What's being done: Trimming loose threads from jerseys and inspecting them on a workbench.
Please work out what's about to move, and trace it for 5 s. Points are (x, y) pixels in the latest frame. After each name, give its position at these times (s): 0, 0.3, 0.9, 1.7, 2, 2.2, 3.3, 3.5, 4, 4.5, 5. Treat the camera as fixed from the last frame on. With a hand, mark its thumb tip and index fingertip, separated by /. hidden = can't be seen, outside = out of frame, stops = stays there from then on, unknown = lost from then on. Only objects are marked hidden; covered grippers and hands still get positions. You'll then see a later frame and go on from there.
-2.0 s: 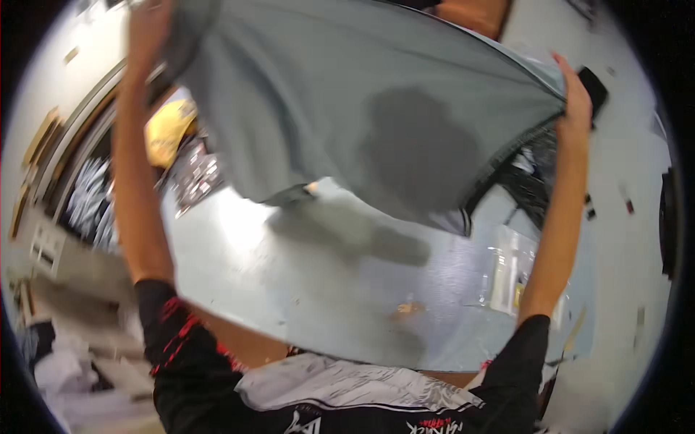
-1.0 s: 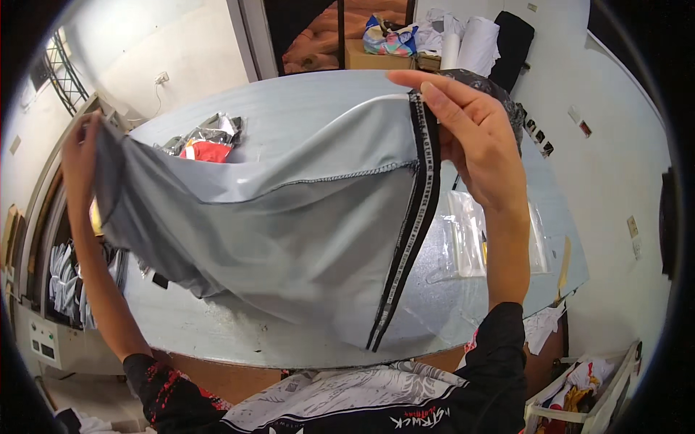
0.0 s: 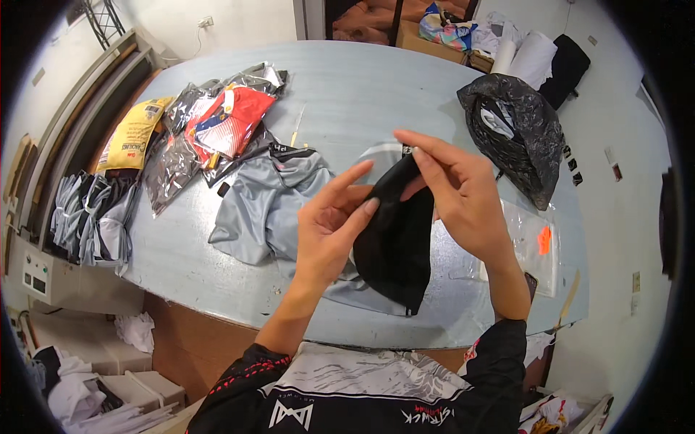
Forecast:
gray-blue jersey with black trim: (288, 217) (288, 215) (301, 234) (345, 242) (359, 225) (354, 166) (325, 237) (320, 235) (313, 241) (327, 232) (367, 221)
left hand: (371, 204)/(367, 164) (378, 220)/(374, 176) (392, 241)/(385, 212) (288, 173)/(282, 158) (266, 129)/(267, 125) (212, 61)/(209, 63) (252, 290)/(235, 277) (260, 276)/(246, 269) (248, 276)/(249, 273) (255, 270)/(256, 263) (285, 243)/(284, 244)
right hand: (423, 158)/(401, 139) (410, 169)/(393, 148) (397, 235)/(404, 212) (503, 252)/(497, 250) (540, 209)/(530, 197) (531, 119)/(519, 112) (440, 258)/(444, 251) (375, 272)/(379, 263) (321, 295)/(320, 286) (305, 295)/(304, 284) (401, 272)/(406, 264)

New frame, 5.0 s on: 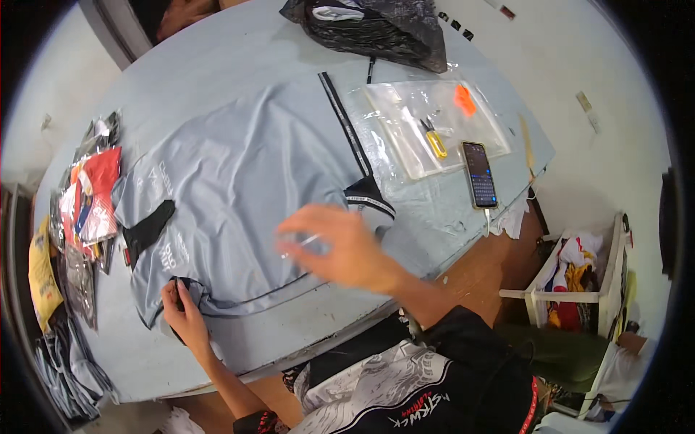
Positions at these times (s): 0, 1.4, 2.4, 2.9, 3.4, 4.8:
gray-blue jersey with black trim: (244, 201) (158, 265) (157, 277) (157, 277) (155, 281) (158, 287)
yellow thread snips: (433, 139) (176, 303) (184, 314) (188, 322) (183, 323) (181, 308)
left hand: (180, 285)/(182, 285) (177, 331)/(175, 331) (187, 329)/(182, 320) (184, 328)/(182, 320) (192, 334)/(182, 329) (182, 329)/(176, 319)
right hand: (292, 243)/(290, 230) (186, 302)/(170, 287) (196, 315)/(172, 298) (208, 328)/(180, 312) (197, 325)/(173, 306) (196, 307)/(178, 290)

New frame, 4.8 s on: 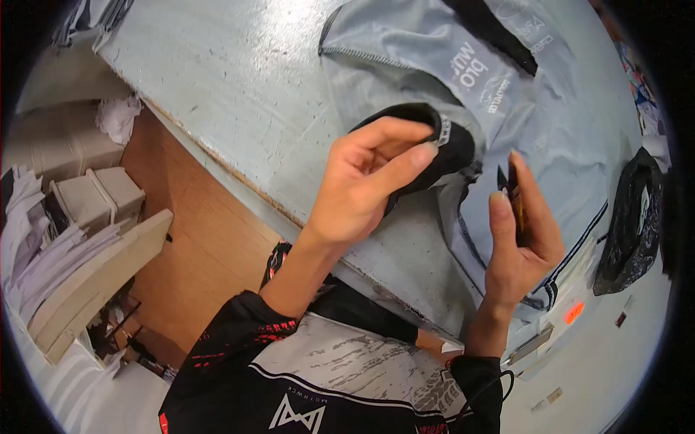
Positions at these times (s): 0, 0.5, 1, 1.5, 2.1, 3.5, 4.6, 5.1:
gray-blue jersey with black trim: (532, 130) (498, 130) (498, 140) (514, 137) (517, 124) (520, 167) (561, 192) (571, 203)
yellow thread snips: (511, 195) (485, 199) (498, 201) (504, 212) (530, 187) (481, 207) (529, 247) (566, 256)
left hand: (419, 157)/(430, 134) (420, 156)/(436, 130) (420, 151)/(432, 127) (437, 162)/(449, 138) (448, 172)/(458, 160) (433, 168)/(442, 140) (469, 227)/(480, 199) (492, 243)/(503, 206)
right hand: (487, 197)/(512, 157) (453, 184)/(484, 148) (484, 192)/(505, 164) (455, 174)/(484, 147) (496, 168)/(491, 161) (453, 192)/(501, 172) (498, 216)/(524, 197) (546, 240)/(550, 229)

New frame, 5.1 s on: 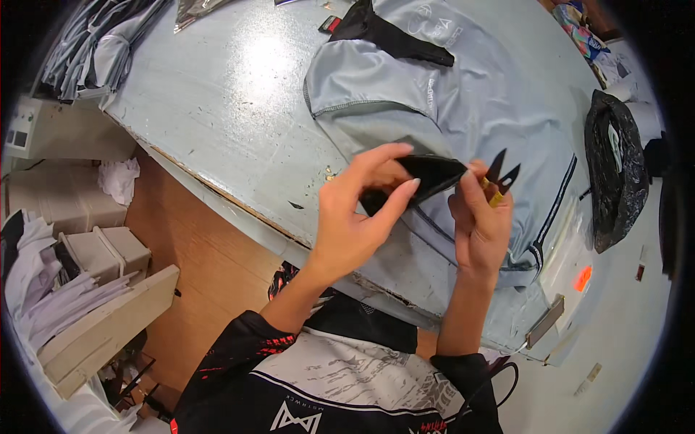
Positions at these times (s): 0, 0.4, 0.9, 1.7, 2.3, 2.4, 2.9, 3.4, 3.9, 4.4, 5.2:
gray-blue jersey with black trim: (472, 136) (489, 133) (533, 160) (531, 140) (532, 114) (532, 115) (539, 126) (530, 127) (538, 138) (531, 140) (510, 131)
yellow thread snips: (497, 184) (523, 165) (512, 186) (548, 160) (545, 190) (542, 192) (549, 188) (539, 200) (541, 221) (508, 238) (559, 177)
left hand: (410, 189)/(407, 158) (415, 160)/(432, 144) (448, 139)/(432, 139) (490, 105)/(496, 88) (497, 142)/(500, 102) (498, 145)/(501, 106) (494, 142)/(500, 111) (496, 149)/(504, 121) (491, 132)/(497, 105) (489, 129)/(494, 103) (483, 132)/(488, 116)
right hand: (469, 178)/(471, 168) (500, 160)/(491, 168) (463, 173)/(490, 204) (557, 170)/(537, 149) (522, 176)/(547, 153) (529, 179)/(545, 155) (536, 189)/(551, 169) (520, 183)/(540, 162) (523, 209)/(538, 183) (477, 246)/(505, 197) (544, 178)/(531, 173)

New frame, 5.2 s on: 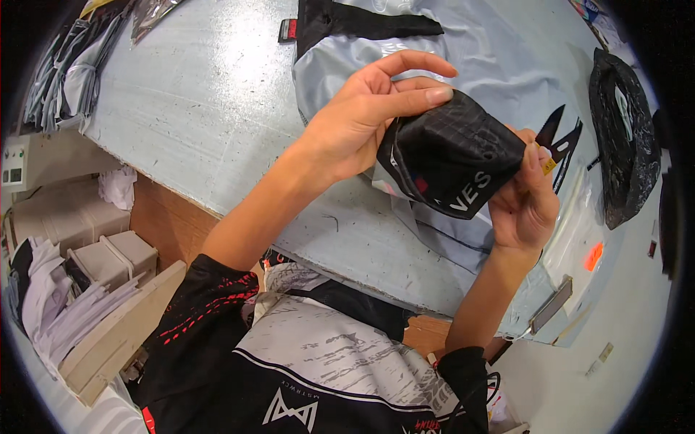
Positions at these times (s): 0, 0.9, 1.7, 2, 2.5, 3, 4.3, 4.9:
gray-blue jersey with black trim: (478, 87) (477, 108) (492, 107) (496, 104) (496, 105) (493, 107) (421, 131) (436, 132)
yellow thread snips: (554, 146) (534, 155) (520, 168) (510, 168) (501, 168) (503, 172) (321, 302) (455, 250)
left hand: (434, 92)/(445, 72) (457, 147)/(475, 80) (449, 107)/(453, 72) (435, 112)/(439, 77) (440, 103)/(443, 76) (436, 103)/(443, 78) (206, 194)/(192, 165) (230, 193)/(222, 180)
right hand: (532, 147)/(515, 141) (540, 148)/(513, 117) (493, 160)/(513, 123) (478, 163)/(507, 123) (473, 159)/(496, 119) (484, 153)/(506, 120) (319, 296)/(322, 290) (455, 253)/(459, 247)

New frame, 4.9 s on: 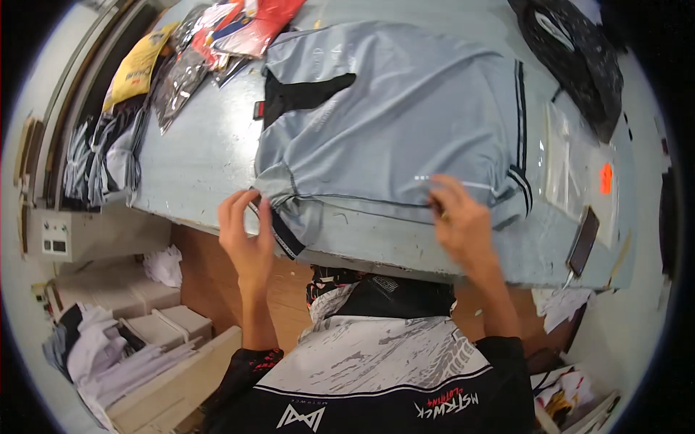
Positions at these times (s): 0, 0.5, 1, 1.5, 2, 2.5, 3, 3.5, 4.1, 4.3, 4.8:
gray-blue jersey with black trim: (391, 130) (448, 133) (440, 137) (432, 124) (441, 120) (402, 112) (390, 96) (398, 98) (398, 99) (399, 100) (402, 109)
yellow thread snips: (438, 204) (542, 232) (546, 229) (541, 254) (563, 107) (543, 69) (552, 88) (538, 77) (556, 65) stops
left hand: (262, 202)/(256, 193) (352, 164)/(350, 135) (358, 162)/(355, 132) (339, 164)/(334, 135) (402, 87)/(398, 66) (487, 59)/(480, 50) (491, 55)/(492, 42) (495, 50)/(503, 47) (508, 78)/(512, 47) (506, 89)/(520, 62) (498, 93)/(525, 69)
right hand: (440, 208)/(438, 200) (528, 235)/(531, 226) (530, 230)/(537, 214) (526, 257)/(527, 242) (552, 98)/(553, 105) (514, 60)/(529, 54) (525, 72)/(534, 59) (500, 70)/(508, 45) (531, 53)/(528, 57) (531, 52)/(529, 57) (530, 56)/(524, 60)

